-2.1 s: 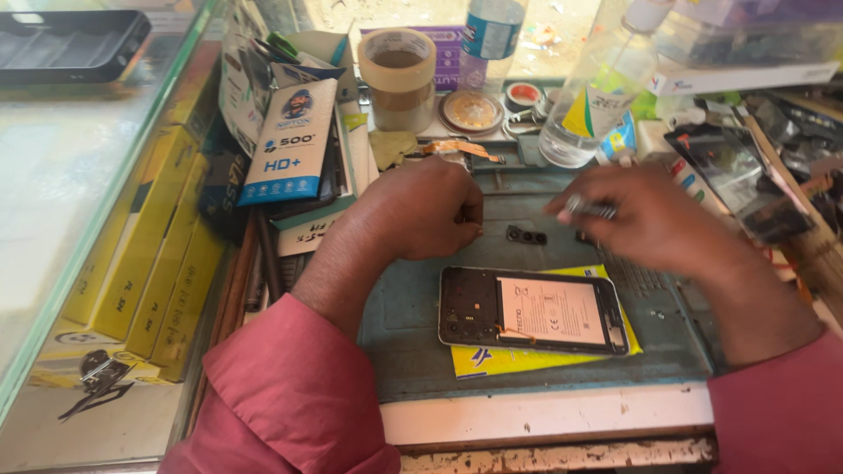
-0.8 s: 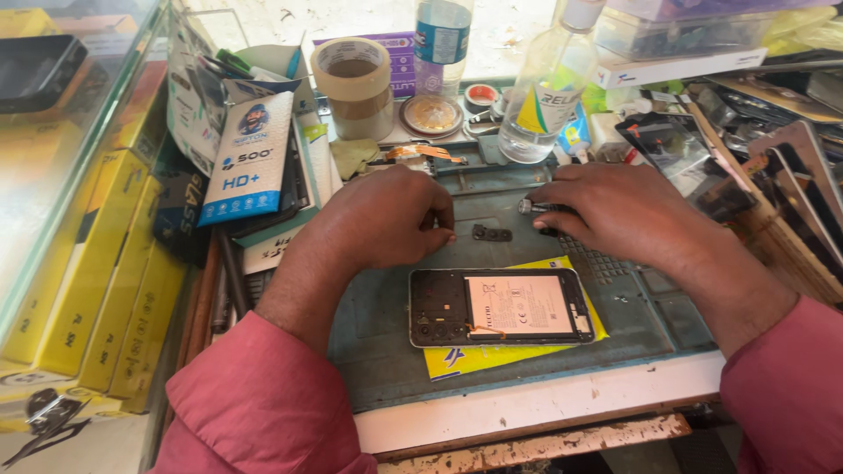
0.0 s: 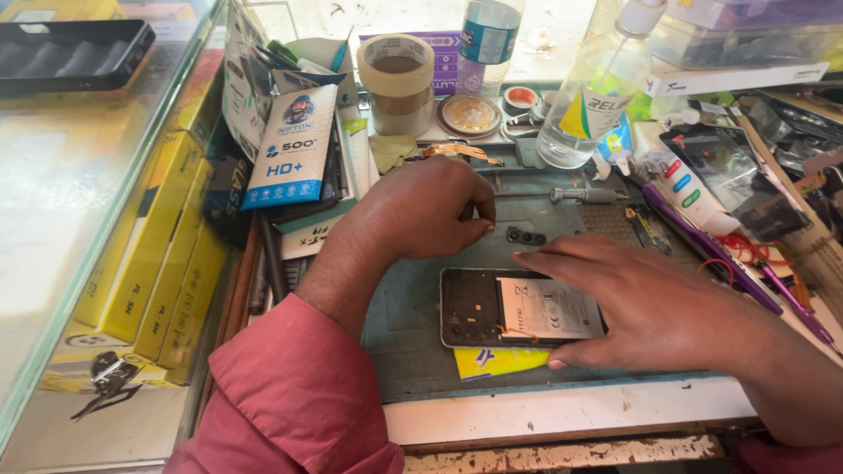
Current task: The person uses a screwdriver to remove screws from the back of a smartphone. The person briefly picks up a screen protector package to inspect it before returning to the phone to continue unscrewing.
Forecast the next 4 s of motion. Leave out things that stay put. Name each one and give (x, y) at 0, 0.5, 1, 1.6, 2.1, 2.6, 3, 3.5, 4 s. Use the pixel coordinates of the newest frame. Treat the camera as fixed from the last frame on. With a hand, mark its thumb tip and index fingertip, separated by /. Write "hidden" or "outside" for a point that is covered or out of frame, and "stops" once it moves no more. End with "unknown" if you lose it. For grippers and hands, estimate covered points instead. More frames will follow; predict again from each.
smartphone with open back: (527, 309) (535, 308) (615, 160) (562, 165) (560, 174) (562, 188) (587, 191) (577, 210) (582, 206)
left hand: (483, 230)/(481, 225) (489, 219)/(489, 213) (514, 142)/(525, 112) (618, 257)/(538, 99) (607, 259)/(545, 113) (588, 268)/(546, 127) (579, 258)/(558, 158) (583, 264)/(567, 174) (582, 257)/(557, 159)
right hand: (559, 365)/(530, 252) (571, 365)/(530, 259) (661, 214)/(581, 166) (606, 203)/(548, 167) (617, 187)/(579, 125) (608, 193)/(580, 123) (605, 224)/(694, 95) (595, 240)/(600, 215) (594, 233)/(607, 182)

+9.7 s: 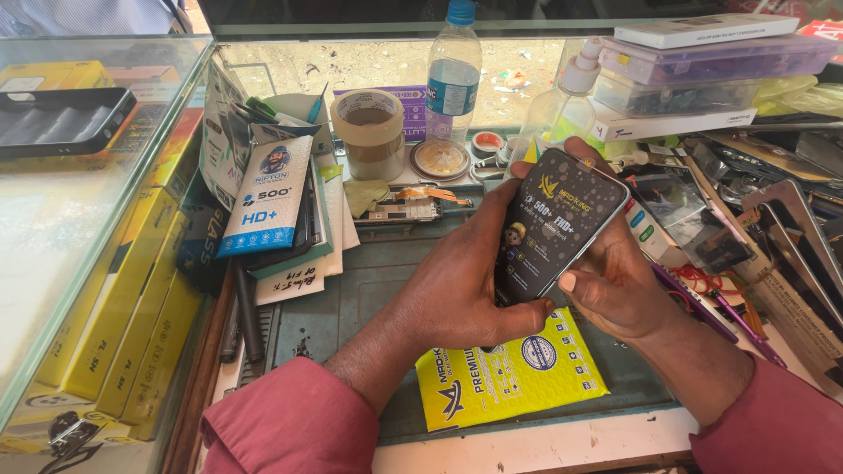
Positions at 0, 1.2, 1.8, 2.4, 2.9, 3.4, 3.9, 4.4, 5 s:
smartphone with open back: (553, 237) (555, 236) (553, 235) (551, 207) (561, 235) (630, 214) (515, 346) (508, 358) (506, 352)
silver precision screwdriver: hidden hidden hidden hidden hidden (534, 235) (534, 235) (534, 235) (552, 230)
left hand: (544, 313)/(515, 174) (542, 312)/(513, 175) (546, 311)/(515, 173) (559, 287)/(497, 136) (573, 323)/(492, 138) (502, 198)/(479, 139) (461, 243)/(457, 237) (453, 271)/(454, 254) (465, 276)/(471, 259)
right hand: (565, 280)/(574, 142) (564, 278)/(576, 142) (552, 274)/(574, 137) (586, 264)/(530, 199) (563, 291)/(543, 183) (611, 284)/(585, 148) (536, 401)/(472, 296) (526, 402)/(477, 313) (576, 240)/(561, 216)

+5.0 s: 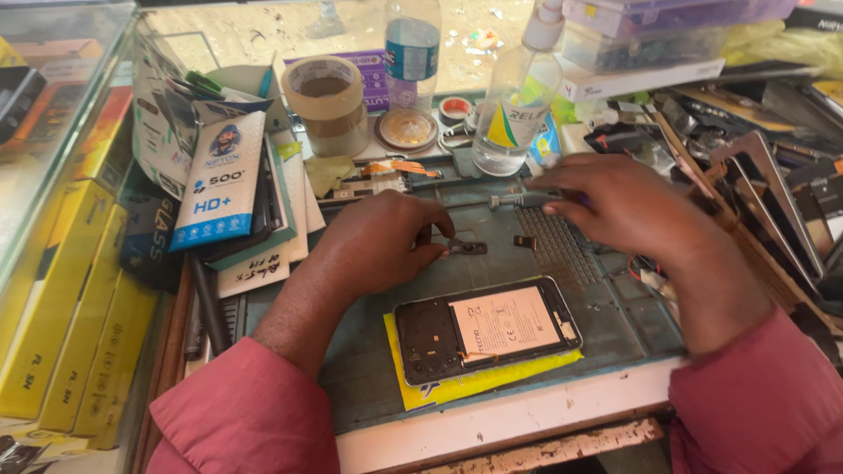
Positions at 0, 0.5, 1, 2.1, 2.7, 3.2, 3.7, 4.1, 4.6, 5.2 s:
silver precision screwdriver: (524, 200) (597, 169) (705, 266) (687, 266) (508, 182) (516, 172) (510, 178) (504, 184) (511, 176) (517, 174)
left hand: (437, 255)/(443, 237) (443, 253)/(446, 235) (439, 253)/(442, 235) (461, 261)/(464, 247) (445, 217)/(450, 216) (460, 248)/(462, 229) (459, 238)/(465, 227) (458, 239)/(463, 233) (459, 218)/(467, 222) (455, 207)/(467, 220)
right hand: (550, 209)/(534, 184) (572, 177)/(572, 152) (681, 271)/(763, 205) (669, 269)/(744, 204) (507, 195)/(530, 124) (515, 191)/(541, 127) (510, 196)/(535, 135) (501, 199)/(526, 136) (510, 190)/(535, 130) (515, 191)/(546, 130)

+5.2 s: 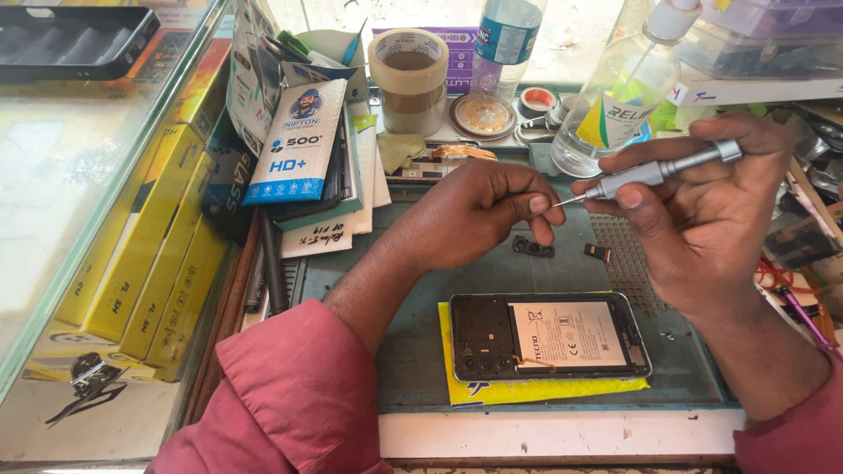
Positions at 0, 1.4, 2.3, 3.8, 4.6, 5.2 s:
silver precision screwdriver: (648, 174) (525, 309) (477, 352) (473, 347) (761, 202) (745, 283)
left hand: (547, 202)/(556, 218) (478, 306)/(474, 290) (474, 304)/(472, 289) (477, 306)/(474, 288) (479, 304)/(473, 287) (510, 291)/(466, 282)
right hand: (627, 193)/(683, 129) (520, 341)/(522, 256) (492, 370)/(465, 317) (468, 374)/(450, 305) (729, 215)/(789, 124) (724, 299)/(744, 235)

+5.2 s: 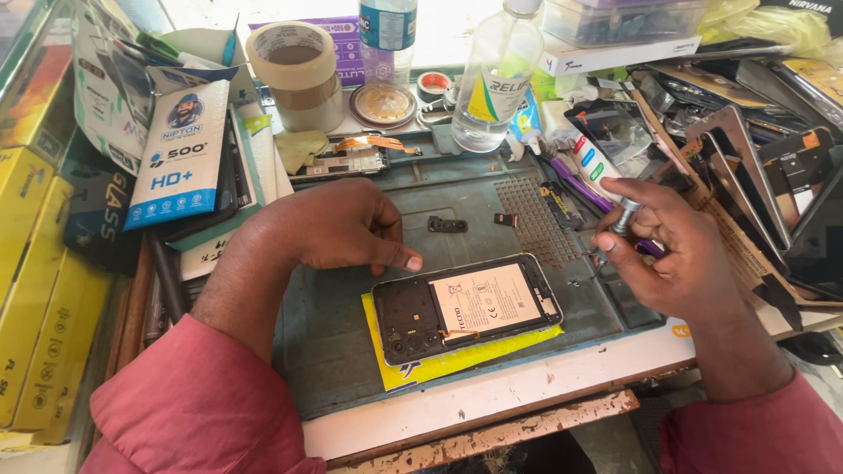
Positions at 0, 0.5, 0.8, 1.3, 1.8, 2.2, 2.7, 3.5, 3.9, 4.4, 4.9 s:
silver precision screwdriver: (619, 226) (550, 159) (472, 165) (475, 176) (476, 168) (478, 165) (448, 217) (419, 250) (415, 259) (415, 268) (410, 270)
left hand: (420, 271)/(379, 271) (432, 242)/(443, 228) (432, 251)/(445, 227) (436, 245)/(446, 230) (433, 238)/(447, 226) (433, 236)/(446, 222) (380, 284)/(374, 266) (364, 296)/(373, 279) stops
right hand: (606, 244)/(611, 184) (532, 187)/(538, 96) (455, 199)/(451, 103) (457, 206)/(456, 122) (463, 197)/(470, 105) (466, 195)/(473, 103) (443, 248)/(432, 162) (418, 273)/(394, 203) (416, 283)/(391, 221) (434, 288)/(401, 227) (419, 296)/(388, 227)

